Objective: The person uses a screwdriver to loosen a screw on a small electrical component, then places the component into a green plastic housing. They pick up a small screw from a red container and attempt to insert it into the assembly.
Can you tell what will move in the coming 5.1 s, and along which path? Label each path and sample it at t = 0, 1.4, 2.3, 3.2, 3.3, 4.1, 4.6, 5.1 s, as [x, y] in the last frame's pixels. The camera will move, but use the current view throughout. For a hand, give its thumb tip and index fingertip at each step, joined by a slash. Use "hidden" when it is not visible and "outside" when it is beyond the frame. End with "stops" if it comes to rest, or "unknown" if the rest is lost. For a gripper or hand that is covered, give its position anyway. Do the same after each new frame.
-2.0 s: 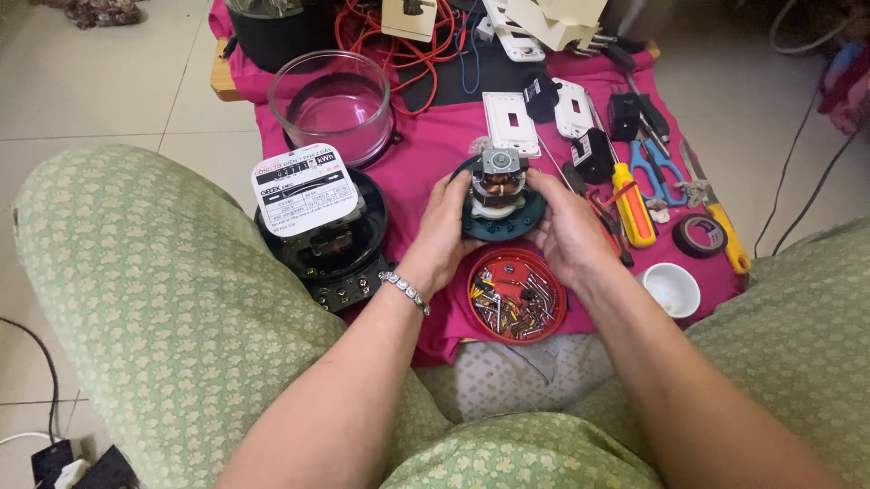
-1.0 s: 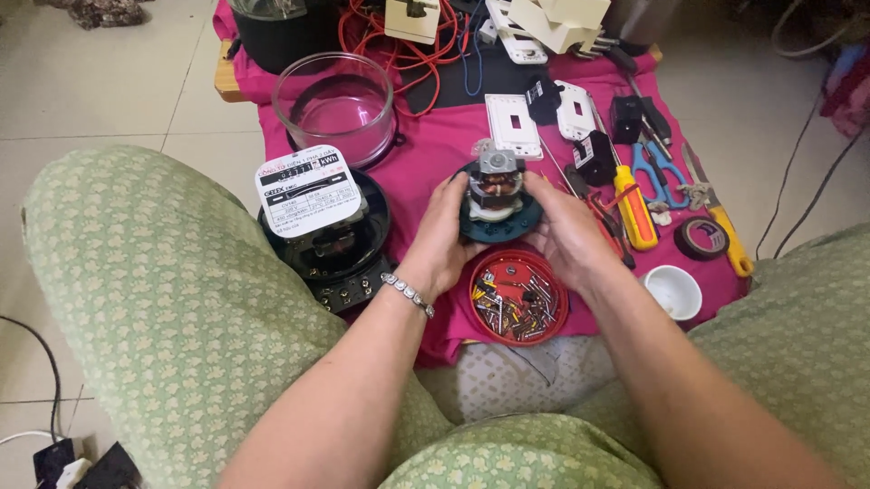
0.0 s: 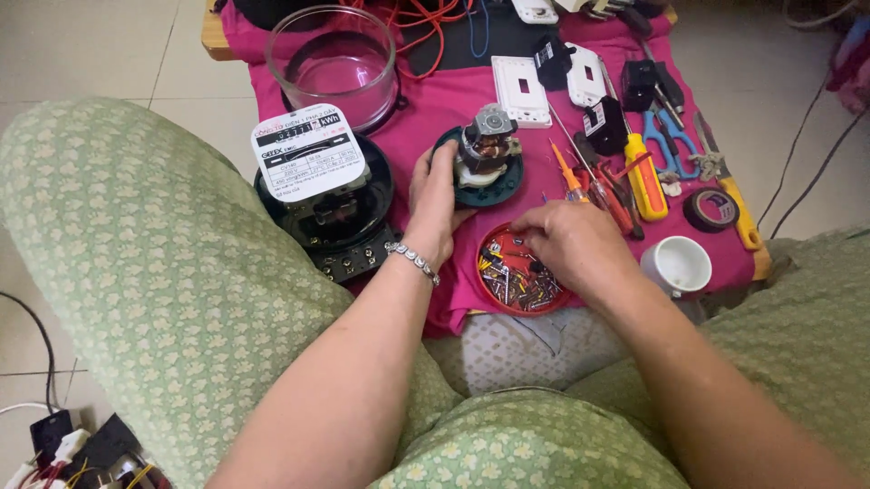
small electric motor on round green housing: [483, 159] [499, 172] stops
small metal screw: [518, 240] [551, 153] [537, 160] hidden hidden hidden hidden hidden
left hand: [461, 136]/[448, 144] [476, 140]/[467, 143] stops
right hand: [529, 238]/[516, 231] [559, 149]/[555, 148] [543, 150]/[541, 149] [538, 155]/[536, 148] [537, 153]/[536, 150] [534, 158]/[534, 150] stops

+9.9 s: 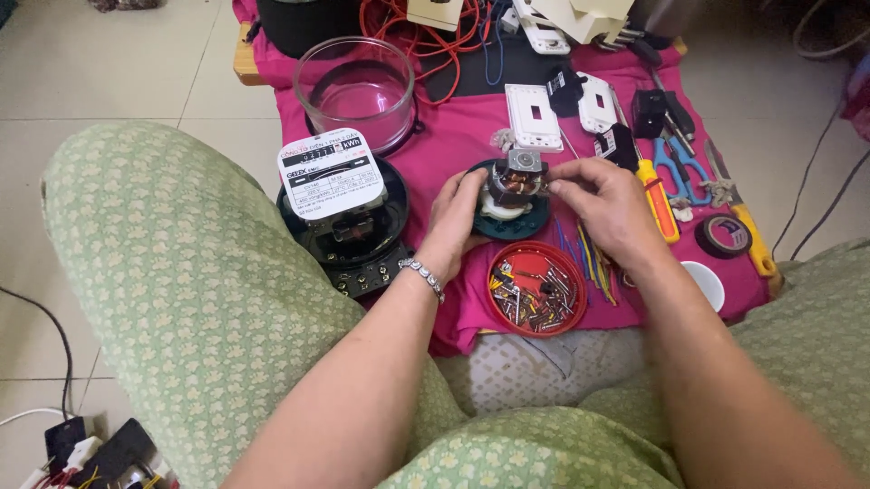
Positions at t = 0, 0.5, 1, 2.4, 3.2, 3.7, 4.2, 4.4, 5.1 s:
small electric motor on round green housing: [513, 193] [513, 194] [513, 193] [513, 191] [512, 192] [511, 192] [504, 161] [504, 156] [513, 176]
left hand: [492, 165]/[482, 169] [496, 166]/[486, 169] [492, 165]/[483, 169] [490, 165]/[484, 170] [491, 165]/[483, 170] [489, 164]/[481, 169] [477, 151]/[483, 167] [487, 151]/[484, 162] [486, 152]/[492, 172]
right hand: [554, 187]/[551, 175] [551, 186]/[551, 176] [553, 186]/[548, 175] [550, 187]/[549, 174] [551, 188]/[548, 175] [543, 188]/[549, 177] [543, 168]/[547, 157] [537, 170]/[534, 169] [547, 172]/[549, 152]

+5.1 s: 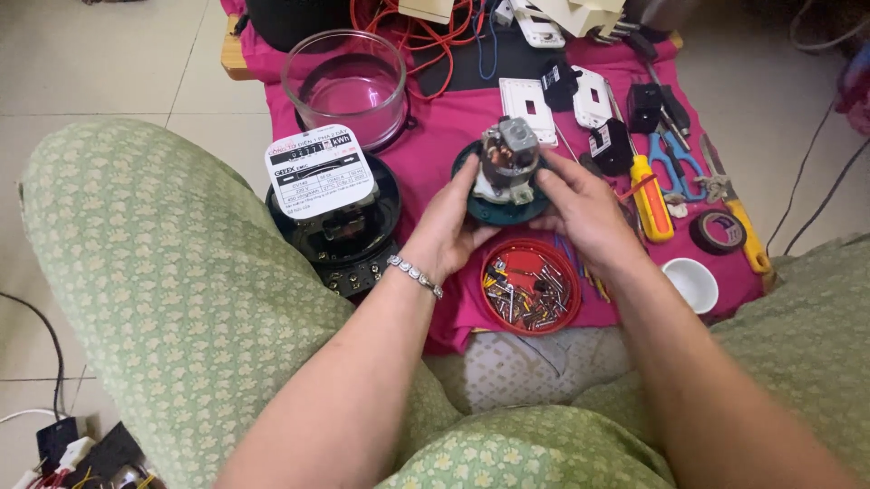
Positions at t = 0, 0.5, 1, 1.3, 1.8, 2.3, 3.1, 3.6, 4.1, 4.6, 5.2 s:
small electric motor on round green housing: [506, 173] [490, 178] stops
left hand: [478, 149]/[485, 169] [457, 161]/[469, 170] [455, 163]/[466, 174] [456, 162]/[469, 174] [458, 161]/[470, 175] stops
right hand: [540, 169]/[542, 149] [529, 253]/[527, 245] [512, 264]/[506, 255] [546, 211]/[547, 205] [541, 205]/[538, 192] [533, 216]/[534, 205] [541, 224]/[539, 207] [541, 223]/[535, 207] [545, 208]/[538, 197] [558, 188]/[560, 176] [543, 199]/[540, 186]

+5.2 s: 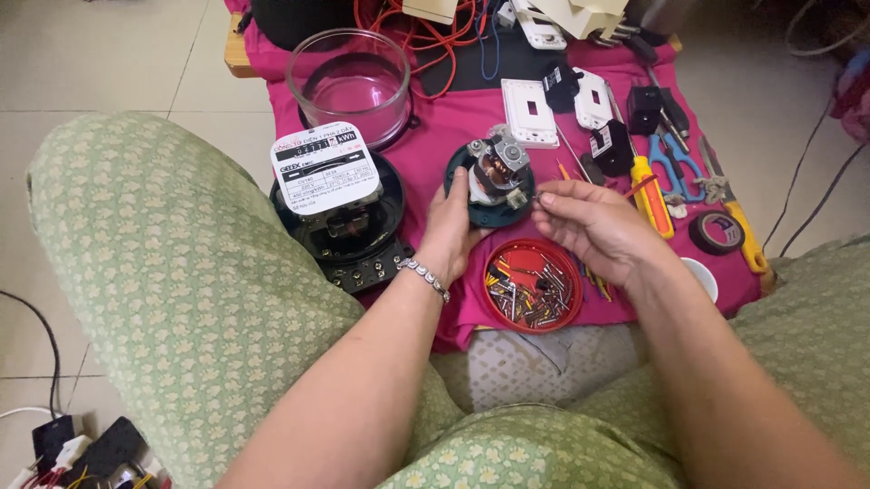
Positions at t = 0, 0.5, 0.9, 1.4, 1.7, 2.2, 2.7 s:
right hand: [543, 198]/[540, 186] [533, 203]/[533, 195] [533, 205]/[532, 196] [532, 201]/[534, 191] [533, 202]/[533, 189] [527, 201]/[534, 195] [521, 201]/[529, 198]

